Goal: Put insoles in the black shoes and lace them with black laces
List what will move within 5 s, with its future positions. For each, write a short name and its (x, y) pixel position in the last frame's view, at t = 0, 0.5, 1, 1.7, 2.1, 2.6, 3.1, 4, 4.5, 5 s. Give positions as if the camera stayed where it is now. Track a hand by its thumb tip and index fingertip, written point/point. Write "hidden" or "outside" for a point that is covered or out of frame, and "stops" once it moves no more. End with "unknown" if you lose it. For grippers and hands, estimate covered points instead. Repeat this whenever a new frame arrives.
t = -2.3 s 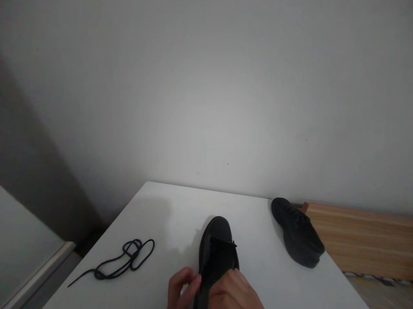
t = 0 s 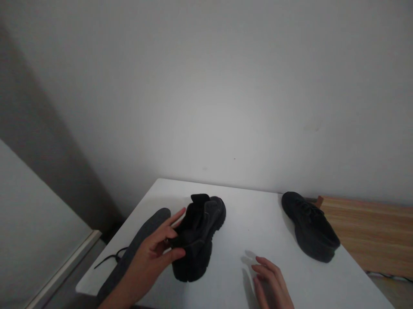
black leather shoe: (199, 236) (145, 197) (152, 195) stops
black leather shoe: (310, 227) (310, 227) (310, 227) (303, 225) (248, 248) (225, 252) stops
black shoelace: (308, 212) (308, 212) (308, 212) (308, 212) (308, 212) (308, 212) (308, 212) (227, 251) (228, 253) (229, 249)
left hand: (184, 246)/(176, 251) (138, 205)/(131, 209) (143, 202)/(139, 206) (171, 229)/(178, 218) (204, 262)/(213, 241) (210, 266)/(222, 248) (214, 260)/(224, 251) (218, 255)/(222, 259) (217, 255)/(222, 260) (218, 260)/(221, 265)

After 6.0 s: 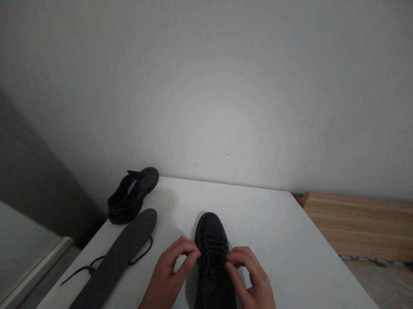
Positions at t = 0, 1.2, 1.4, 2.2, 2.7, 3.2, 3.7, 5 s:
left hand: (196, 251)/(199, 261) (201, 250)/(199, 251) (203, 249)/(200, 251) (200, 258)/(204, 268) (201, 252)/(204, 257) (198, 248)/(200, 255) (196, 238)/(196, 246) (196, 244)/(199, 247)
right hand: (230, 263)/(227, 263) (237, 250)/(234, 250) (237, 246)/(235, 248) (237, 251)/(232, 258) (227, 252)/(226, 258) (232, 249)/(230, 257) (237, 247)/(237, 255) (242, 250)/(237, 258)

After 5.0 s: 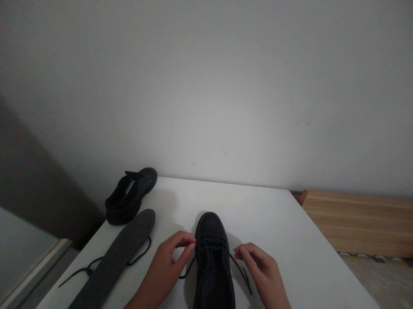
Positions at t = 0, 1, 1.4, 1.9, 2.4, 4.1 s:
left hand: (194, 243)/(197, 247) (196, 246)/(199, 246) (192, 245)/(197, 241) (197, 240)/(194, 246) (189, 242)/(186, 242) unknown
right hand: (240, 249)/(235, 257) (229, 242)/(228, 247) (230, 244)/(227, 244) (236, 239)/(236, 245) (242, 242)/(244, 244) (243, 254)/(242, 286)

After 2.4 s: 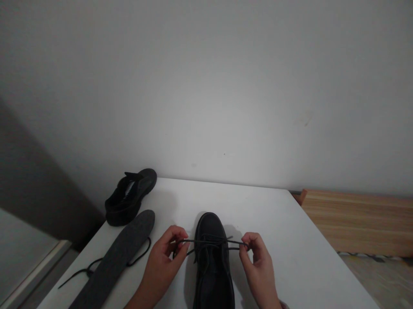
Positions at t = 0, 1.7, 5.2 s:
black shoelace: (213, 243) hidden (243, 265)
right hand: (241, 242)/(243, 244) (242, 254)/(242, 286) (379, 289)/(355, 298)

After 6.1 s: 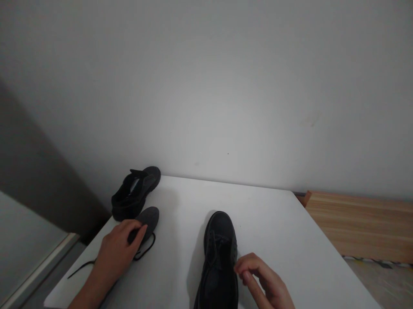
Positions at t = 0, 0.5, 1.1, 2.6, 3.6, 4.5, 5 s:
black leather shoe: (219, 259) (219, 259) (223, 260) (224, 261) (224, 261) (222, 261) (221, 251)
black shoelace: (132, 237) (125, 247) stops
gray insole: hidden hidden hidden hidden (220, 274) (220, 274) (217, 283)
left hand: (146, 227)/(143, 232) (203, 270)/(209, 242) (204, 271)/(225, 237) (224, 250)/(229, 255) (210, 258)/(216, 222) (207, 258)/(222, 234) (209, 254)/(222, 234)
right hand: (247, 269)/(238, 276) (233, 274)/(228, 250) (239, 269)/(234, 248) (241, 270)/(237, 249) (235, 236)/(229, 236) (246, 241)/(241, 236) (213, 304)/(216, 304)

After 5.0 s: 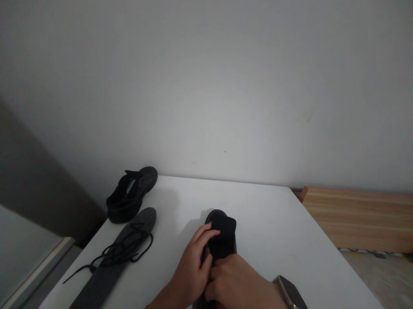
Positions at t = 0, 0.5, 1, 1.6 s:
black leather shoe: (219, 249) (220, 250) (219, 249) (220, 263)
gray insole: (215, 281) (212, 290) (208, 300) (218, 267)
left hand: (207, 252)/(220, 232) (208, 250)/(220, 234) (209, 242)/(219, 232) (220, 260)/(214, 264)
right hand: (212, 302)/(215, 302) (208, 287)/(209, 287) (211, 301)/(212, 303) (216, 258)/(215, 263)

